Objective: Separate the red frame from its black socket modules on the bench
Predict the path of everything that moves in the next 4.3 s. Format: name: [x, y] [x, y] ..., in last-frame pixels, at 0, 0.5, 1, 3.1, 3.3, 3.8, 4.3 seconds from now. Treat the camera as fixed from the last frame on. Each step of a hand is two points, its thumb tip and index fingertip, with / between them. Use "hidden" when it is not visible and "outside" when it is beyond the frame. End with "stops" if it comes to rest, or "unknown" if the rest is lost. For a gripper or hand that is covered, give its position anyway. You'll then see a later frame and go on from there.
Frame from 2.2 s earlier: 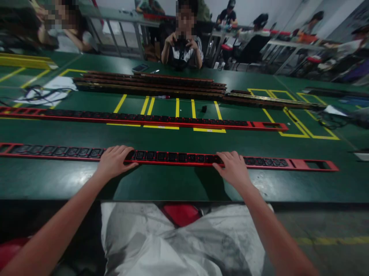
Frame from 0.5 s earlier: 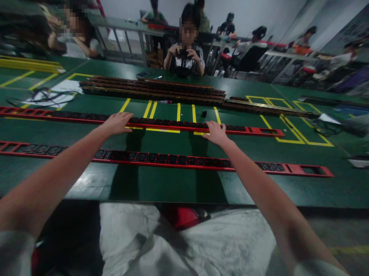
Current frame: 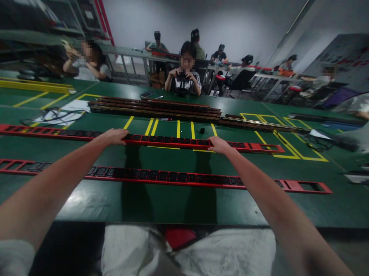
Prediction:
long red slotted frame: [170, 177] [170, 177] [170, 177] [174, 138] [177, 137] [179, 132] [182, 127]
long red frame with black sockets: [160, 142] [172, 155] [177, 200] [178, 196] stops
bunch of black socket modules: [174, 177] [174, 177] [174, 177] [176, 140] [178, 136] stops
left hand: [126, 144]/[127, 137] [110, 153]/[112, 144] [103, 203]/[108, 193] unknown
right hand: [208, 149]/[208, 142] [236, 171]/[233, 161] [238, 211]/[233, 198] [218, 139]/[220, 141] [216, 138]/[219, 138] [213, 142]/[217, 133] [220, 135]/[221, 126]

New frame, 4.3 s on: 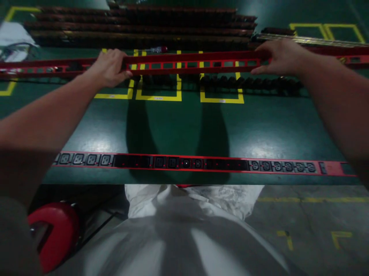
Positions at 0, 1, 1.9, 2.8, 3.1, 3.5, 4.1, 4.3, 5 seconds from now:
long red slotted frame: [184, 63] [181, 73] [176, 66] [177, 75] [182, 76] [194, 73] [198, 60] [199, 60] [188, 92]
left hand: [132, 73]/[125, 59] [127, 72]/[121, 63] [130, 63]/[124, 50] [132, 71]/[125, 62] [133, 76]/[130, 65] [134, 56]/[133, 69] [79, 40]/[83, 62] [79, 45]/[83, 64] [87, 59]/[83, 73]
right hand: [249, 74]/[254, 55] [239, 84]/[239, 69] [243, 81]/[242, 66] [239, 86]/[239, 71] [242, 85]/[243, 70] [254, 76]/[256, 57] [280, 58]/[284, 33] [288, 54]/[293, 27] [261, 103]/[269, 93]

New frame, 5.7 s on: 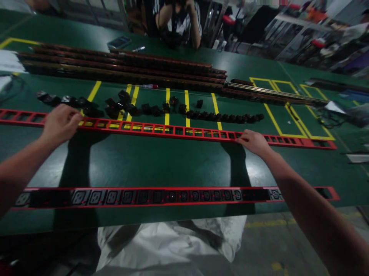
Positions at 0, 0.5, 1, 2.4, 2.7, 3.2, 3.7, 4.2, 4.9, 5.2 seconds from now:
long red slotted frame: [167, 130] [169, 132] [169, 132] [191, 122] [192, 123] [177, 139] [165, 131] [165, 119] [161, 122] [161, 122]
long red frame with black sockets: [165, 196] [165, 196] [165, 196] [165, 196] [165, 196] [165, 196] [165, 196] [165, 196] [166, 173] [174, 156]
bunch of black socket modules: [164, 110] [166, 111] [173, 110] [176, 103] stops
right hand: [237, 137]/[240, 141] [256, 106]/[249, 117] unknown

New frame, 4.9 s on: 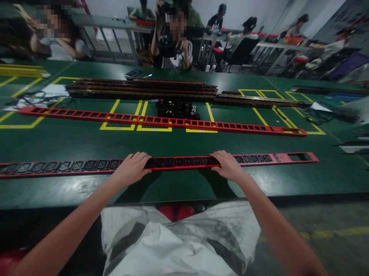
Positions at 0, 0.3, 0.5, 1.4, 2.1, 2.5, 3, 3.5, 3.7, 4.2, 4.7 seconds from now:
long red frame with black sockets: [170, 163] [176, 151] [177, 149] [173, 146] stops
left hand: [151, 169]/[152, 161] [175, 155]/[174, 147] [180, 153]/[178, 145] [145, 149]/[141, 142] [144, 148]/[141, 143] [137, 144]/[141, 143] [135, 144]/[140, 143] [132, 144]/[137, 142] [130, 145]/[136, 143] stops
right hand: [214, 167]/[209, 157] [230, 157]/[226, 148] [234, 155]/[231, 146] [205, 152]/[200, 142] [205, 151]/[201, 143] [205, 151]/[201, 144] [210, 148]/[206, 145] [218, 145]/[214, 145] [221, 146]/[217, 146] [224, 146]/[220, 146] [225, 147]/[221, 146]

